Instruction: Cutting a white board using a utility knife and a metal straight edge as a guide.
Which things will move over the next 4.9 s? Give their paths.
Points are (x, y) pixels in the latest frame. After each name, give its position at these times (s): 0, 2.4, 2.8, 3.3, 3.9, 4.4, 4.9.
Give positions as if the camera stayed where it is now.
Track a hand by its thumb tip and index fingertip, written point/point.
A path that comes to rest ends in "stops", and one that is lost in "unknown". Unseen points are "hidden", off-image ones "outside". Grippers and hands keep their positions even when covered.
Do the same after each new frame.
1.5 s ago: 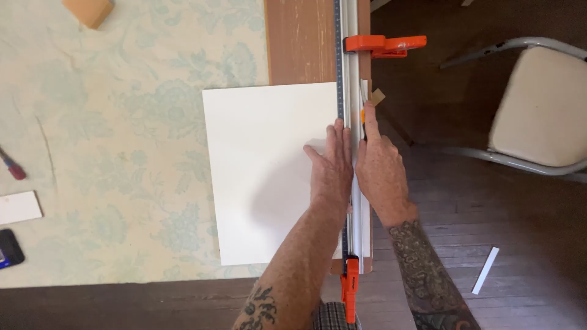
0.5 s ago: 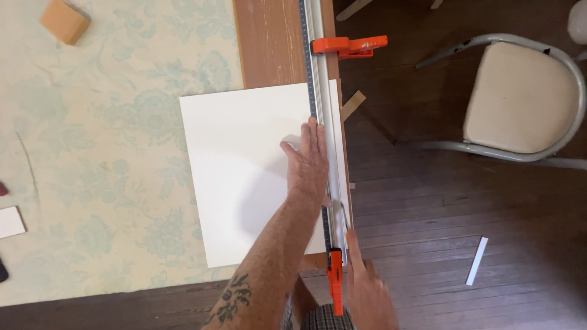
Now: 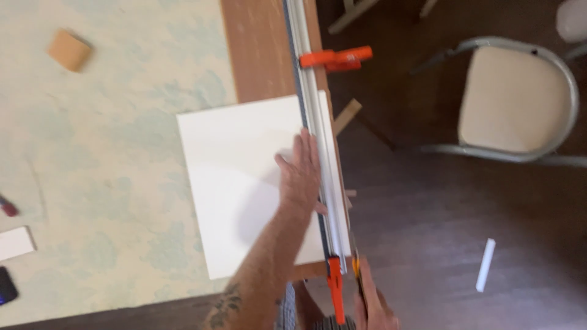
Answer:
yellow and black utility knife: (357, 267) (359, 234) (320, 119) (318, 122) (324, 159) (341, 241) (359, 303)
left hand: (325, 215)/(313, 139) (321, 216)/(313, 141) (314, 218)/(311, 146) (312, 215)/(311, 146) (315, 216)/(311, 144) (325, 218)/(311, 141) (326, 216)/(313, 140)
right hand: (353, 274)/(363, 242) (352, 249)/(361, 212) (320, 145)/(323, 107) (319, 146)/(320, 109) (323, 185)/(323, 146) (340, 268)/(346, 232) (356, 327)/(368, 292)

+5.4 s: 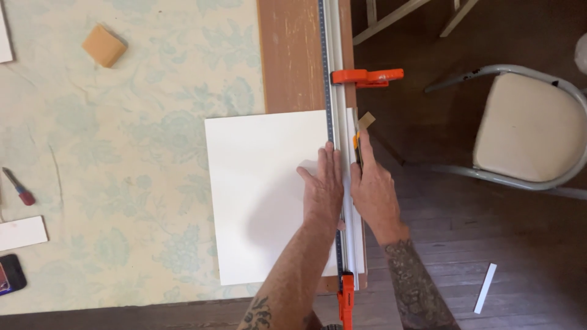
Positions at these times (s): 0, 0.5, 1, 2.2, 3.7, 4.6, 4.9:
yellow and black utility knife: (356, 142) (352, 136) (350, 142) (366, 312) (350, 146) (361, 290) (368, 329)
right hand: (356, 168)/(362, 131) (350, 160)/(355, 124) (352, 170)/(352, 132) outside/(370, 304) (353, 173)/(355, 135) (363, 320)/(365, 284) outside/(375, 313)

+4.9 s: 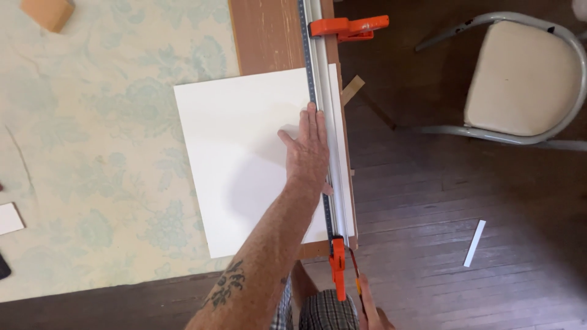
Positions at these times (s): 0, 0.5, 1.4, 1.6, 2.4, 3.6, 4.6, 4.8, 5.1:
yellow and black utility knife: (360, 287) (336, 98) (334, 132) (341, 168) (365, 275) (330, 99) (352, 255) (357, 284) (367, 218)
left hand: (333, 195)/(322, 115) (323, 193)/(320, 117) (320, 191)/(320, 116) (325, 193)/(320, 114) (333, 196)/(323, 114) (322, 195)/(320, 118) (329, 196)/(320, 114) stops
right hand: (354, 311)/(365, 272) (335, 129)/(341, 87) (336, 161)/(336, 118) (340, 197)/(343, 156) (364, 298)/(372, 262) (331, 128)/(330, 86) (351, 283)/(355, 247) (356, 303)/(363, 267) (366, 247)/(377, 207)

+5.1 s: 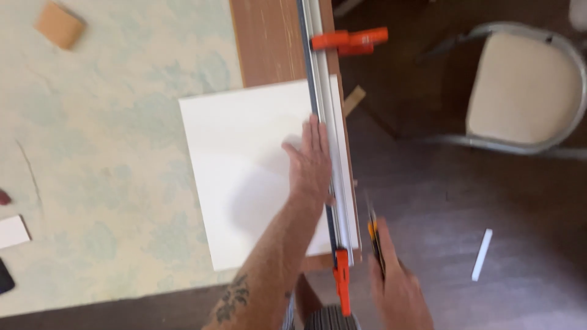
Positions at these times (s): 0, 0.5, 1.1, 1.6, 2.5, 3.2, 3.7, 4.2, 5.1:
yellow and black utility knife: (372, 231) (335, 106) (335, 109) (341, 169) (369, 295) (336, 108) (334, 108) (334, 121) (357, 267)
left hand: (336, 208)/(326, 126) (318, 198)/(323, 131) (327, 209)/(325, 134) (330, 207)/(324, 129) (336, 209)/(325, 128) (327, 209)/(323, 133) (327, 208)/(324, 133) (324, 206)/(323, 132) (334, 209)/(324, 128)
right hand: (372, 260)/(382, 219) (334, 130)/(339, 92) (336, 136)/(336, 97) (343, 197)/(346, 155) (370, 317)/(378, 284) (337, 133)/(341, 95) (334, 133)/(337, 94) (337, 147)/(337, 107) (356, 294)/(360, 258)

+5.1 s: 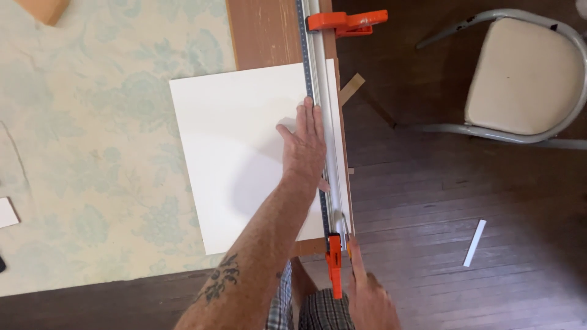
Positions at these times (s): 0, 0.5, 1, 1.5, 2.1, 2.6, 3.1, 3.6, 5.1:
yellow and black utility knife: (349, 249) (367, 237) (356, 105) (342, 94) (329, 86) (336, 148) (344, 222) (348, 266) (328, 91)
left hand: (327, 192)/(319, 109) (330, 191)/(320, 108) (318, 193)/(317, 111) (312, 185)/(318, 110) (313, 179)/(319, 112) (322, 189)/(318, 111) (326, 191)/(317, 107) (325, 192)/(318, 107) (316, 184)/(319, 111)
right hand: (347, 275)/(352, 241) (363, 261)/(375, 223) (358, 134)/(365, 96) (343, 120)/(348, 82) (330, 114)/(331, 72) (336, 177)/(339, 135) (340, 251)/(349, 212) (347, 295)/(355, 256) (327, 118)/(328, 75)

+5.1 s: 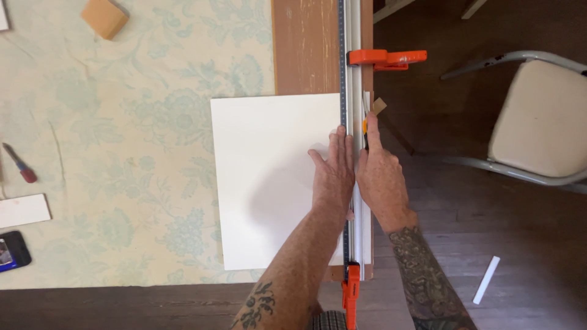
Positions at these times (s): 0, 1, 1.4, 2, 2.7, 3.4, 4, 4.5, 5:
yellow and black utility knife: (365, 126) (365, 271) (369, 310) (377, 132) (364, 127) (367, 249) (383, 283) (369, 118) (366, 120)
left hand: (341, 212)/(351, 142) (350, 220)/(348, 137) (350, 219)/(351, 135) (342, 216)/(349, 140) (342, 213)/(350, 142) (350, 221)/(349, 138) (352, 220)/(351, 137) (337, 211)/(350, 143) (339, 213)/(349, 143)
right hand: (362, 152)/(366, 111) (363, 302)/(372, 265) outside/(375, 298) (375, 162)/(383, 122) (363, 156)/(367, 115) (363, 279)/(375, 240) (384, 314)/(393, 270) (368, 144)/(374, 107) (363, 146)/(371, 106)

